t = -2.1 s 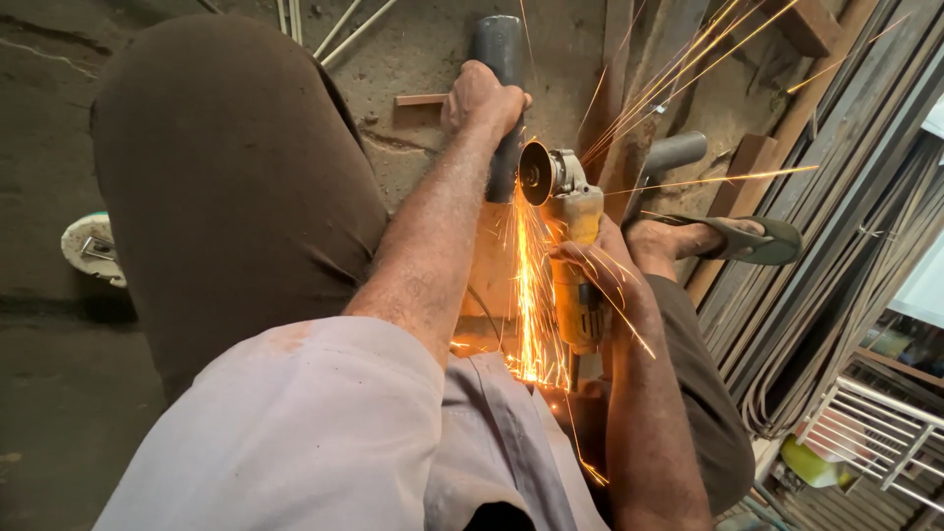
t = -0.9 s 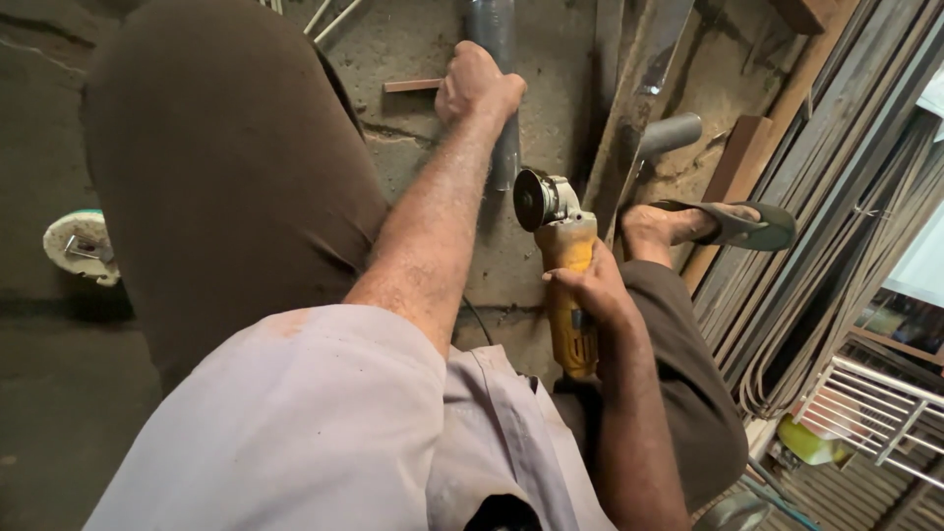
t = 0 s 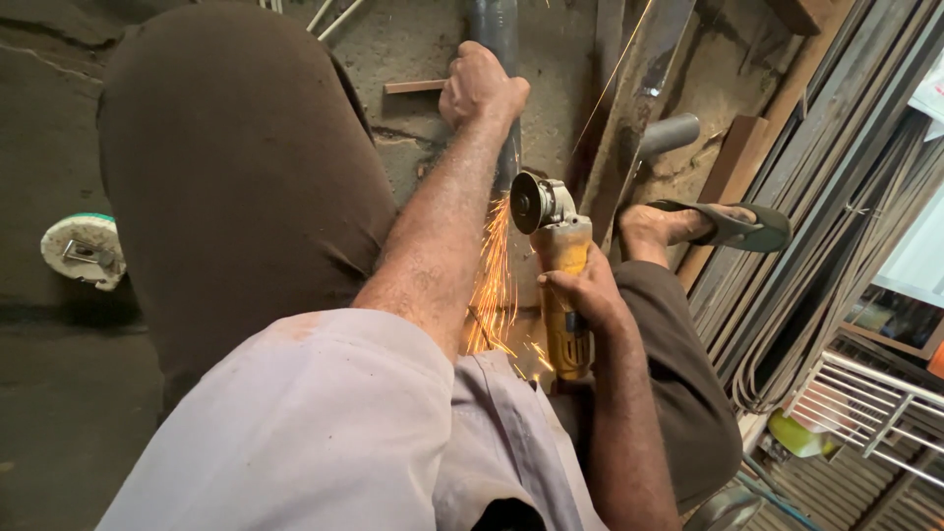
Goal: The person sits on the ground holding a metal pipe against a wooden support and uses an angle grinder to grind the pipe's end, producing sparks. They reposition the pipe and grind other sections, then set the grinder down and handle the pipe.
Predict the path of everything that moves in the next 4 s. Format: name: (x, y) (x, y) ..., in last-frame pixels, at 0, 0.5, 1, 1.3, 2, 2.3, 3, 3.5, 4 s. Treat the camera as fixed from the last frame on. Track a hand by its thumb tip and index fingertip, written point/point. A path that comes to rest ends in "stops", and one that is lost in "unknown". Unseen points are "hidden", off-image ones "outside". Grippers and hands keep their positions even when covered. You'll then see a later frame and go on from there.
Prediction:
gray metal pipe: (500, 90) (499, 96) (495, 97) (495, 97) (489, 104) (488, 104) (483, 106) stops
yellow angle grinder: (563, 267) (561, 267) (556, 260) (555, 255) (548, 252) (548, 250) (546, 247) stops
left hand: (512, 85)/(476, 60) (510, 89)/(474, 62) (506, 89)/(469, 64) (506, 88)/(469, 64) (499, 96)/(466, 72) (499, 96)/(464, 72) (492, 96)/(460, 73) stops
right hand: (546, 277)/(557, 241) (541, 275)/(555, 242) (537, 267)/(551, 235) (535, 263)/(546, 228) (530, 259)/(541, 229) (528, 256)/(542, 226) (526, 252)/(539, 222) stops

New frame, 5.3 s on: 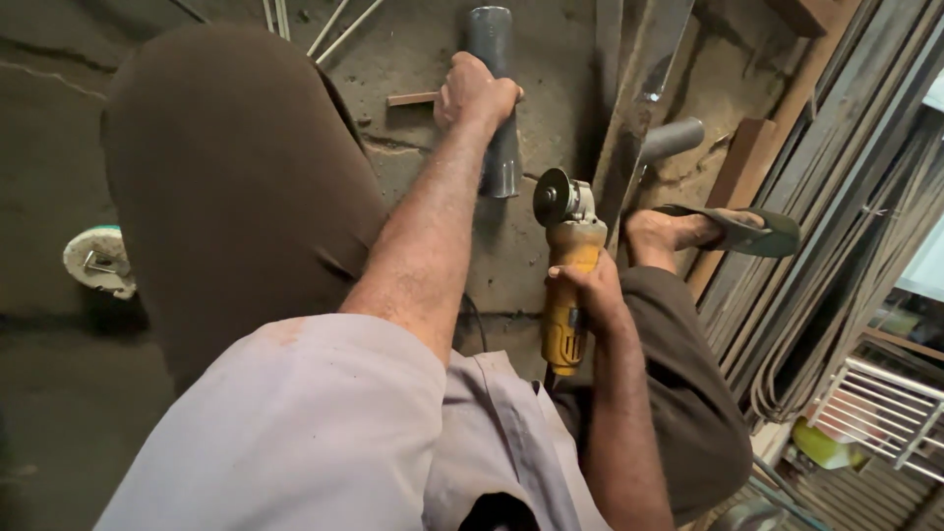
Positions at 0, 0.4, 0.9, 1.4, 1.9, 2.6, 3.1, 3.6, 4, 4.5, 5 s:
left hand: (517, 91)/(470, 66) (524, 90)/(480, 68) (530, 92)/(477, 45) (523, 95)/(471, 61) (517, 92)/(467, 60) (513, 90)/(466, 61) (501, 89)/(466, 60) stops
right hand: (554, 269)/(562, 247) (553, 274)/(563, 250) (553, 275)/(564, 247) (550, 276)/(559, 240) (543, 276)/(552, 244) (543, 273)/(552, 239) (544, 273)/(551, 238) (544, 270)/(552, 236) (543, 267)/(553, 231) stops

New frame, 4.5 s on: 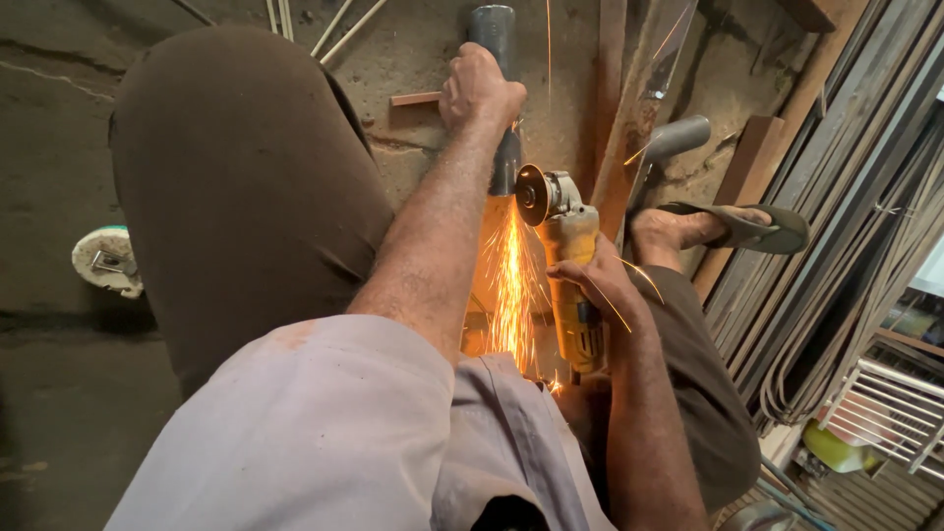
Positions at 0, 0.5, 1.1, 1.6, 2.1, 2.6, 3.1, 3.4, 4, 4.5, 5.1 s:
yellow angle grinder: (571, 261) (572, 260) (571, 259) (571, 255) (570, 253) (571, 251) (572, 250) (572, 248) (571, 246) stops
right hand: (554, 265)/(560, 234) (554, 265)/(559, 230) (554, 266)/(564, 230) (553, 262)/(565, 229) (552, 258)/(565, 226) (552, 258)/(564, 223) (554, 254)/(565, 222) (554, 253)/(564, 220) (551, 249)/(567, 215) stops

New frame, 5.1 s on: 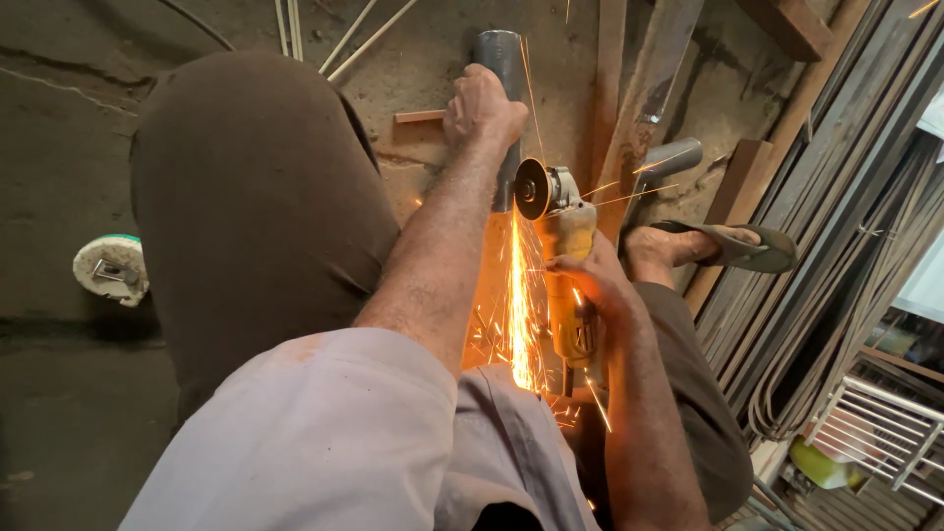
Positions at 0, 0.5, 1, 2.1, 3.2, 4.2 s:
yellow angle grinder: (569, 258) (569, 256) (569, 257) (573, 277) (566, 280) (561, 279)
right hand: (550, 261)/(561, 229) (551, 259)/(558, 229) (555, 257)/(557, 230) (558, 282)/(563, 252) (548, 286)/(558, 251) (545, 283)/(555, 251)

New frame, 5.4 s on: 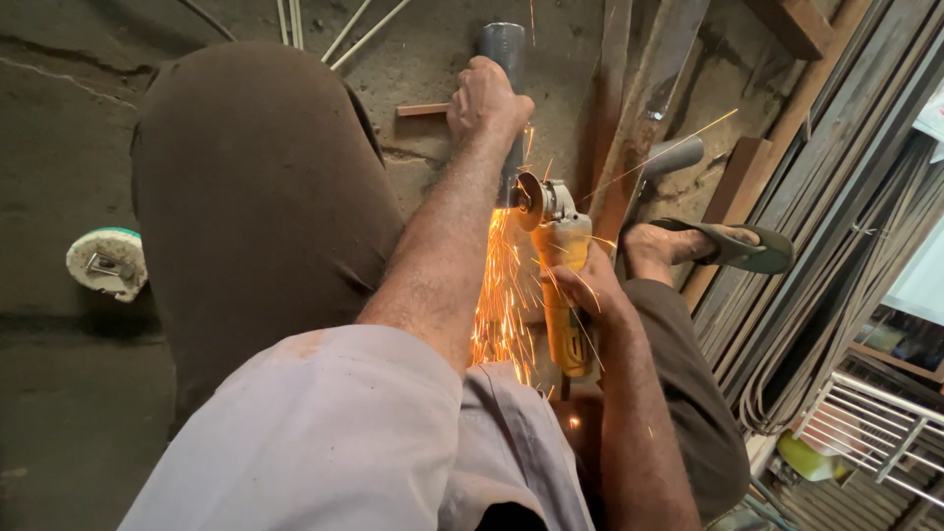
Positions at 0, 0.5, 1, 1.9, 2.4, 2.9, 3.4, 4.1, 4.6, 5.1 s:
yellow angle grinder: (563, 267) (564, 264) (564, 264) (565, 263) (563, 264) (577, 284) (571, 290) stops
right hand: (549, 271)/(556, 241) (549, 269)/(557, 236) (548, 270)/(553, 235) (545, 268)/(554, 233) (551, 269)/(554, 237) (562, 289)/(570, 257) (555, 295)/(564, 262) (553, 296)/(562, 260) stops

